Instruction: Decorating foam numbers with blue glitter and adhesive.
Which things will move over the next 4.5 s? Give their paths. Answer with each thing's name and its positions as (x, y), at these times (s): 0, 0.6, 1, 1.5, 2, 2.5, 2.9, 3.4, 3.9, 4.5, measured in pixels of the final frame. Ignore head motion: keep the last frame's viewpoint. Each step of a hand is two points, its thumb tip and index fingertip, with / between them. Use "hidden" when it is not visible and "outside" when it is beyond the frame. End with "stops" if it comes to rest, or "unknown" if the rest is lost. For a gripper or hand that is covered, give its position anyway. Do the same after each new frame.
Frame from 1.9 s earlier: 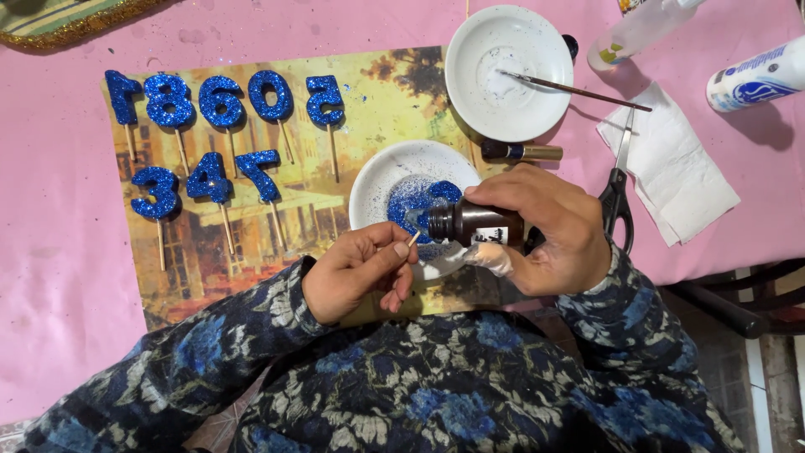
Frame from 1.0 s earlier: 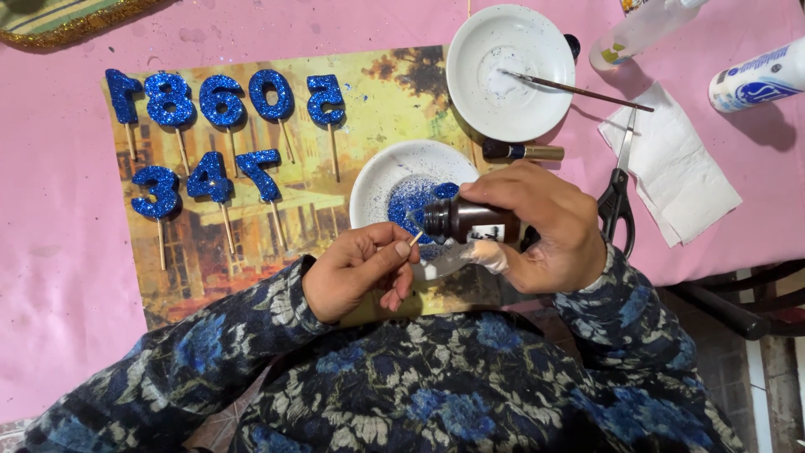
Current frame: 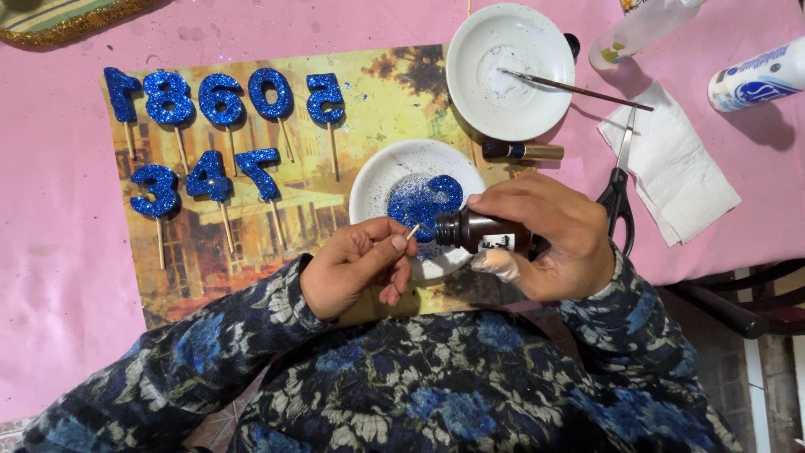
small brown glitter bottle: (487, 230) (494, 232) (496, 229) (492, 227) (488, 230) (497, 223) (535, 220) (557, 204) (574, 175) (573, 179)
right hand: (489, 263)/(476, 201) (500, 260)/(485, 201) (502, 258)/(492, 197) (495, 260)/(492, 197) (492, 260)/(482, 200) (504, 257)/(498, 193) (516, 266)/(536, 190) (535, 233)/(563, 180) (547, 192)/(595, 154) (703, 161)/(669, 140)

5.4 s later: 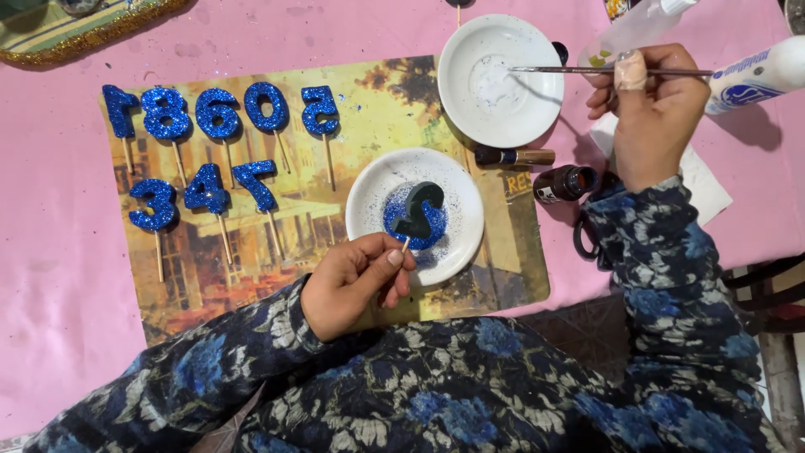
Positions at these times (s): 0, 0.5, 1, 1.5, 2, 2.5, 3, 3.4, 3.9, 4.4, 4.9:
foam number 2 on a stick: (418, 213) (420, 216) (419, 218) (427, 225) stops
thin brown paintbrush: (609, 70) (596, 73) (582, 81) (573, 219) (543, 244) (537, 250) (538, 243) (537, 244) (559, 254) (560, 250) (556, 244)
left hand: (399, 255)/(413, 269) (399, 255)/(413, 272) (398, 256)/(412, 273) (405, 266)/(416, 284) stops
right hand: (621, 51)/(623, 64) (634, 51)/(610, 69) (617, 70)/(591, 75) (701, 233)/(619, 224) (567, 287)/(559, 236) (553, 283)/(551, 240) (554, 290)/(553, 234) (550, 292)/(552, 236) (582, 292)/(578, 245) (585, 289)/(577, 239) (566, 272)/(568, 236)

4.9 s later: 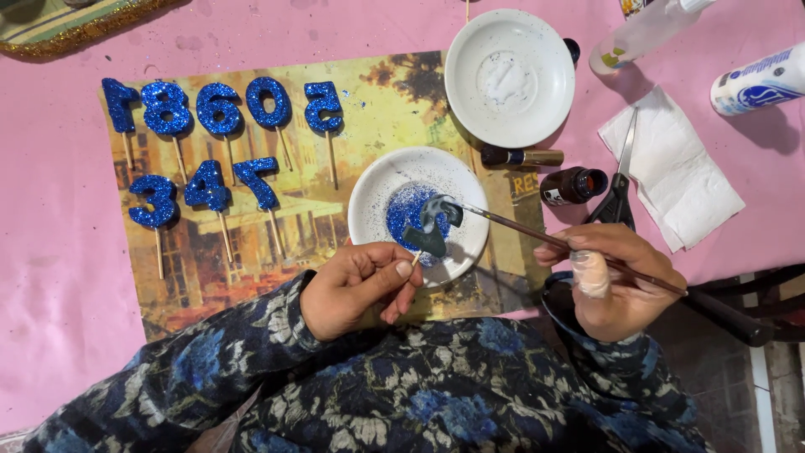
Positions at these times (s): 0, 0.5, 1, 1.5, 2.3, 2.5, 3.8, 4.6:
thin brown paintbrush: (566, 247) (576, 257) (571, 250) (565, 253) (562, 247) (544, 242) (557, 271) (565, 286)
right hand: (574, 275)/(577, 237) (588, 287)/(590, 247) (586, 271)/(585, 242) (580, 275)/(577, 245) (572, 271)/(571, 239) (556, 278)/(561, 239) (559, 321)/(562, 267) (563, 332)/(560, 279)

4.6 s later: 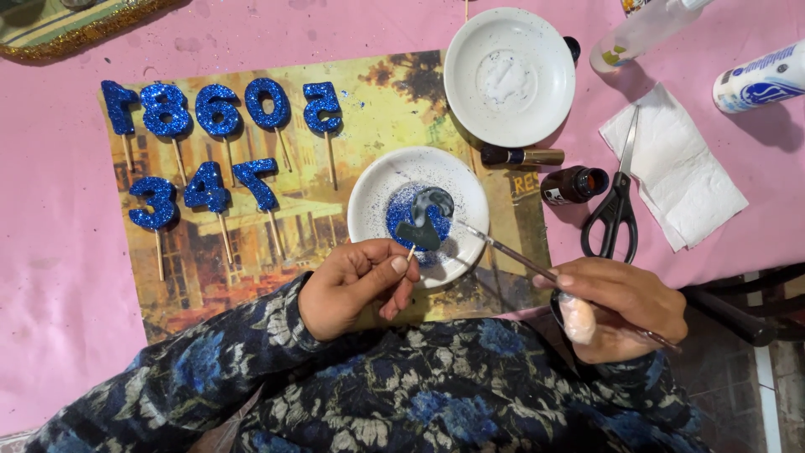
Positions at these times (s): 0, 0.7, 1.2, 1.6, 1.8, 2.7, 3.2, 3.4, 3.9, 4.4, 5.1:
thin brown paintbrush: (566, 286) (555, 281) (561, 285) (571, 286) (580, 273) (611, 108) (613, 88) (622, 84) (589, 272) (563, 246) (549, 250)
right hand: (564, 332)/(562, 279) (556, 341)/(553, 279) (561, 336)/(556, 279) (567, 326)/(570, 278) (597, 318)/(574, 296) (606, 105)/(607, 103) (643, 84)/(638, 80) (656, 84)/(632, 78) (591, 309)/(592, 262) (568, 288)/(560, 231) (552, 264)/(540, 241)

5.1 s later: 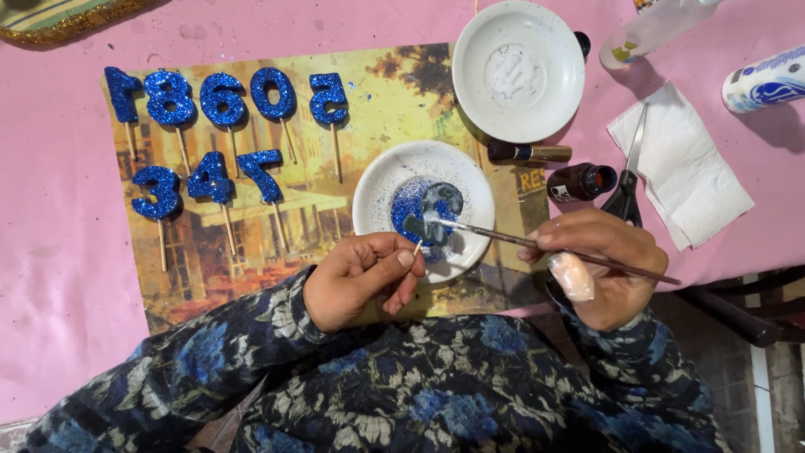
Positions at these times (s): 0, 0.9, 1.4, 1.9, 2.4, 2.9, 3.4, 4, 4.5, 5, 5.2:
thin brown paintbrush: (553, 249) (532, 252) (535, 260) (545, 269) (546, 269) (561, 272) (563, 270) (554, 267) (545, 261) (568, 267) (571, 267)
right hand: (556, 263)/(544, 240) (516, 261)/(532, 233) (526, 268)/(520, 254) (541, 282)/(536, 266) (551, 289)/(539, 269) (562, 286)/(551, 269) (560, 285)/(554, 267) (558, 284)/(546, 265) (538, 273)/(540, 258) (562, 287)/(560, 264) (565, 281)/(566, 265)

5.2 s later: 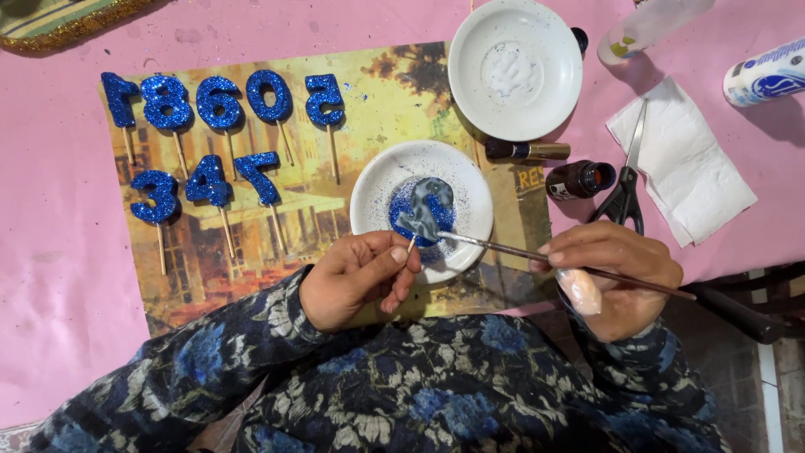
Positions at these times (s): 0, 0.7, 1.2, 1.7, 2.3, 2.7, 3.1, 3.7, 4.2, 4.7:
thin brown paintbrush: (566, 264) (553, 287) (556, 285) (557, 284) (613, 95) (630, 86) (609, 236) (558, 271) stops
right hand: (560, 279)/(561, 263) (543, 314)/(541, 284) (545, 306)/(543, 277) (554, 294)/(542, 280) (599, 96)/(605, 88) (649, 77)/(631, 77) (709, 253)/(632, 232) (568, 289)/(544, 268) (562, 288)/(538, 270) (554, 279)/(532, 265)

